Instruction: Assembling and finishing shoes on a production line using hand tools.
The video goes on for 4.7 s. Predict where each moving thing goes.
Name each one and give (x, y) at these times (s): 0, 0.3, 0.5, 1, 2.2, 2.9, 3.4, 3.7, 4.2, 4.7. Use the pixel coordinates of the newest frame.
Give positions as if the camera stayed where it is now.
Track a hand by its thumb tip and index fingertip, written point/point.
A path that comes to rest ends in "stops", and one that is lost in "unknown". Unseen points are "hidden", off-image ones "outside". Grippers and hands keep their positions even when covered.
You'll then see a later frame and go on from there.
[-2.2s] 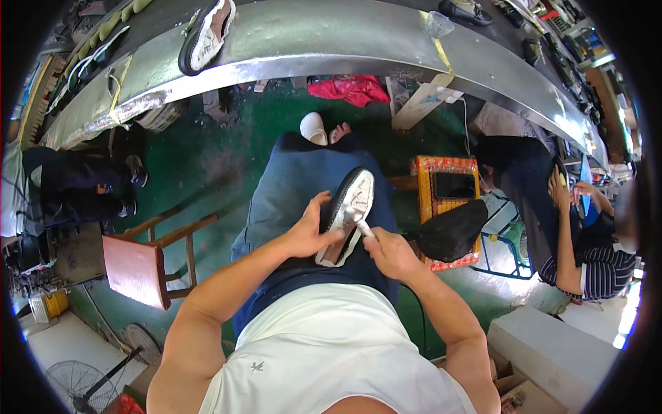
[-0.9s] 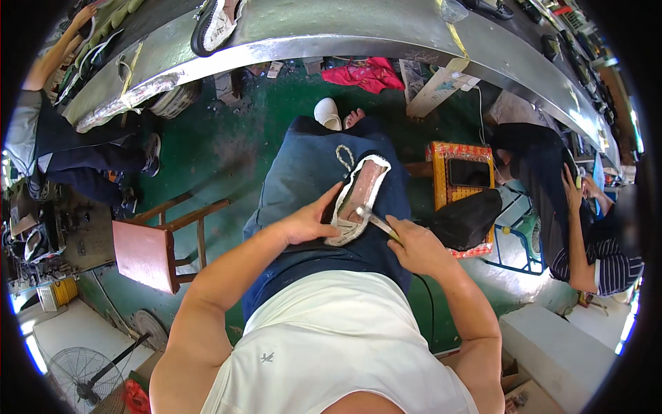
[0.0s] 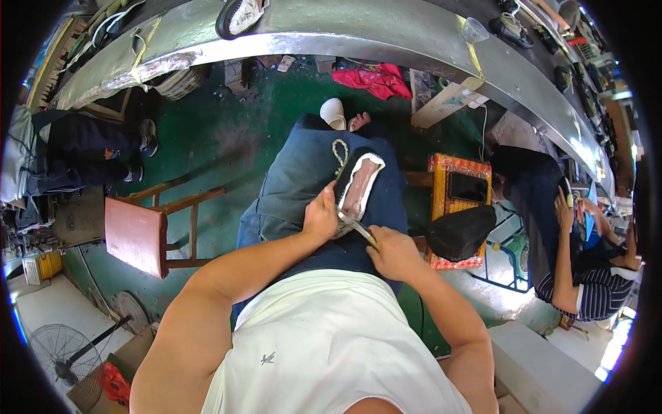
metal lasting pliers: (359, 229) (376, 206) (381, 207) (391, 178) (364, 217) (393, 204) (392, 196) (393, 192) (391, 199) (373, 214)
black loafer on a last: (356, 190) (361, 191) (365, 187) (367, 190) (356, 194) outside outside outside stops
black loafer on a last: (242, 16) (242, 16) (242, 16) (242, 16) (242, 16) (242, 16) (242, 16) (230, 29) (282, 138) (336, 198)
left hand: (329, 187)/(333, 181) (342, 195)/(340, 178) (348, 201)/(349, 177) (352, 205)/(362, 182) (346, 220)/(337, 180) (372, 2)/outside outside outside (290, 80)/(300, 66) (340, 169)/(345, 146)
right hand: (372, 250)/(373, 233) (390, 226)/(394, 200) (392, 224)/(396, 215) (393, 198)/(398, 193) (371, 228)/(381, 232) (400, 210)/(384, 221) (400, 203)/(384, 216) (400, 199)/(382, 214) (393, 207)/(383, 216) (370, 234)/(365, 227)

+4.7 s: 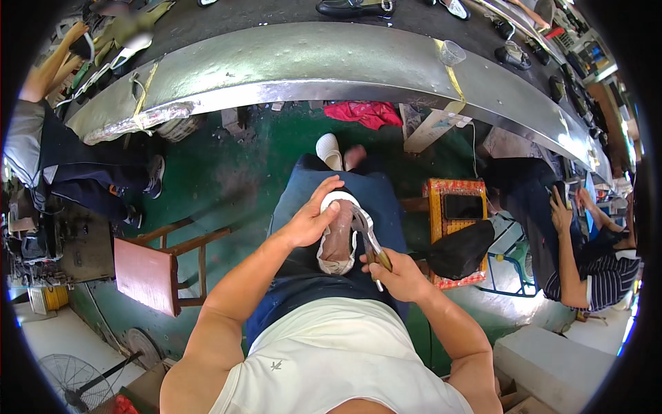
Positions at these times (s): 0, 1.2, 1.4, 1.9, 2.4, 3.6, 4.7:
metal lasting pliers: (372, 246) (367, 232) (372, 241) (367, 234) (357, 225) (364, 197) (381, 210)
left hand: (339, 207)/(342, 184) (337, 207)/(345, 190) (334, 207)/(334, 179) (337, 208)/(341, 188) (324, 206)/(329, 186) (347, 200)/(349, 182) (337, 209)/(331, 211)
right hand: (371, 265)/(366, 259) (374, 257)/(359, 251) (371, 264)/(365, 259) (364, 259)/(364, 252) (366, 245)/(366, 231) (370, 211)/(375, 216) (372, 234)/(380, 224)

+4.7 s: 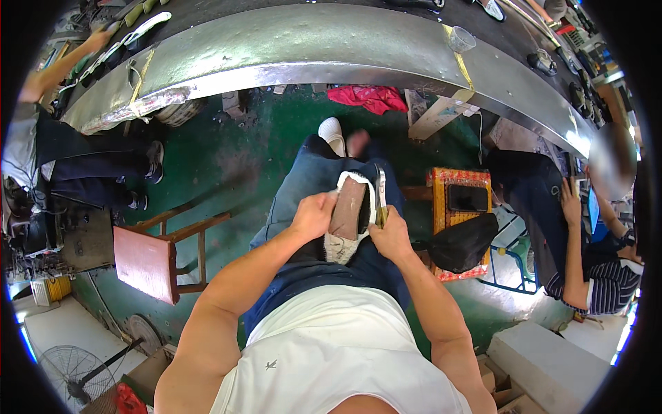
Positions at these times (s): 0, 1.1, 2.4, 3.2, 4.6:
metal lasting pliers: (382, 199) (354, 241) (372, 194) (368, 227) (374, 236)
black loafer on a last: (348, 216) (345, 221) (350, 214) (349, 213) (354, 229)
left hand: (336, 197)/(330, 199) (316, 215)/(333, 214) (348, 222)/(352, 199) (340, 243)/(327, 207) (339, 229)/(336, 232)
right hand: (371, 224)/(381, 213) (372, 259)/(377, 252) (375, 208)/(384, 209) (370, 231)/(373, 242) (381, 261)/(380, 260)

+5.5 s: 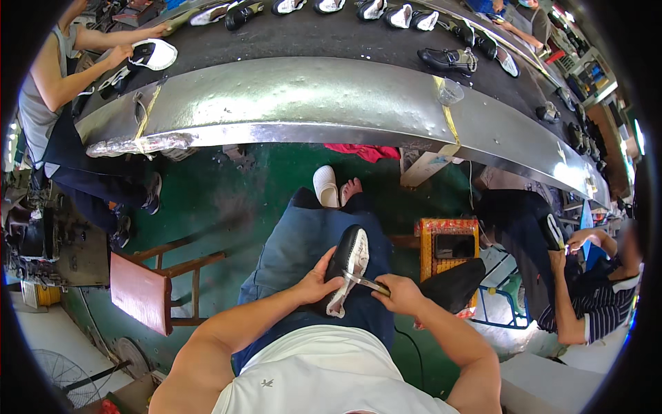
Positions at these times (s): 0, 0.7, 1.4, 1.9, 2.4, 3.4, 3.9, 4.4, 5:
metal lasting pliers: (368, 284) (371, 274) (381, 276) (367, 257) (355, 295) (487, 110) (489, 116) (486, 114) (477, 138)
black loafer on a last: (346, 269) (348, 267) (347, 267) (347, 268) (349, 269) (321, 13) (316, 26) stops
black loafer on a last: (399, 16) (399, 16) (399, 16) (399, 16) (399, 16) (399, 16) (399, 16) (409, 23) (307, 85)
black loafer on a last: (372, 8) (372, 8) (372, 8) (372, 8) (372, 8) (372, 8) (372, 8) (383, 11) (274, 61)
left hand: (342, 280)/(336, 247) (344, 274)/(335, 242) (344, 273)/(350, 249) (347, 276)/(329, 245) (337, 297)/(327, 255) (317, 24)/(332, 8) (391, 22)/(376, 18) (409, 25)/(388, 23) (270, 97)/(256, 100)
right hand: (376, 295)/(377, 284) (370, 289)/(376, 283) (385, 288)/(381, 295) (369, 268)/(374, 276) (364, 302)/(374, 301) (490, 124)/(500, 122) (490, 127)/(502, 123) (486, 127)/(499, 123) (468, 153)/(474, 144)

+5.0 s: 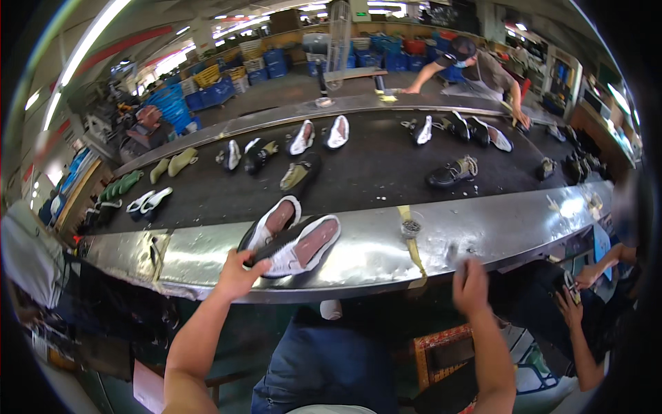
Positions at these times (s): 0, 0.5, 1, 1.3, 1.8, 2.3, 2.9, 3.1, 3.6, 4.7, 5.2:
metal lasting pliers: (464, 259) (378, 398) outside (376, 406) (375, 398) (373, 394) (339, 403) (333, 409) (328, 400) outside (323, 394)
black loafer on a last: (300, 248) (276, 265) (276, 265) (279, 264) (286, 341) (307, 396) (301, 402) (302, 399) (305, 399) (289, 402) outside
black loafer on a last: (269, 228) (236, 263) stops
left hand: (269, 265)/(259, 264) (272, 385)/(264, 386) (253, 390)/(240, 374) (266, 283)/(239, 260) (269, 358)/(257, 332) (336, 385)/(330, 365) (298, 382)/(301, 361) (293, 380)/(294, 359) (299, 379)/(303, 361) (286, 398)/(274, 368) outside/(298, 407)
right hand: (457, 277)/(462, 266) (381, 412)/(390, 403) outside outside/(385, 413) outside/(371, 412) (360, 413)/(366, 408) outside outside (324, 413)/outside outside outside/(319, 402)

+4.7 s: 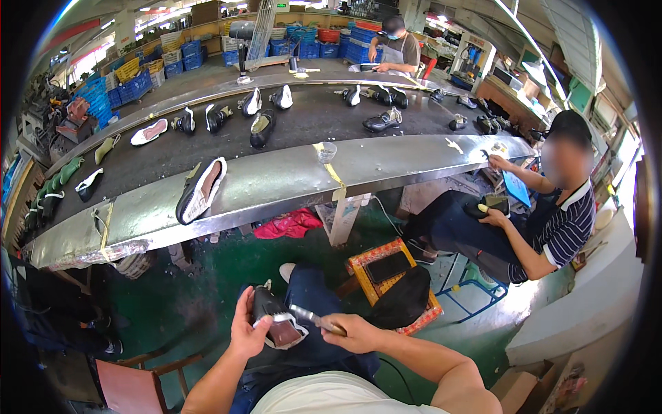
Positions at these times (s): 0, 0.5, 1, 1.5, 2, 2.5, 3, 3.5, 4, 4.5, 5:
metal lasting pliers: (319, 321) (304, 301) (308, 302) (323, 309) (322, 291) (323, 304) (319, 319) (330, 323) (324, 333) (324, 326) (323, 316)
black loafer on a last: (275, 321) (298, 338) (302, 337) (287, 322) (310, 324) (291, 318) (297, 324) stops
left hand: (270, 318)/(250, 290) (311, 361)/(287, 318) (314, 359)/(291, 314) (299, 344)/(270, 298) (283, 328)/(266, 298) (293, 316)/(295, 308) (284, 317)/(284, 311) (284, 331)/(284, 325) (289, 340)/(289, 339) (302, 337)/(288, 312) (299, 330)/(285, 306)
right hand: (324, 339)/(317, 327) (304, 324)/(302, 315) (309, 323)/(304, 316) (311, 315)/(309, 324) (308, 301)/(297, 307) (312, 320)/(315, 317) (320, 335)/(319, 332) (337, 346)/(340, 348) (332, 344)/(335, 343) (334, 329)/(335, 322) (329, 325)/(325, 314)

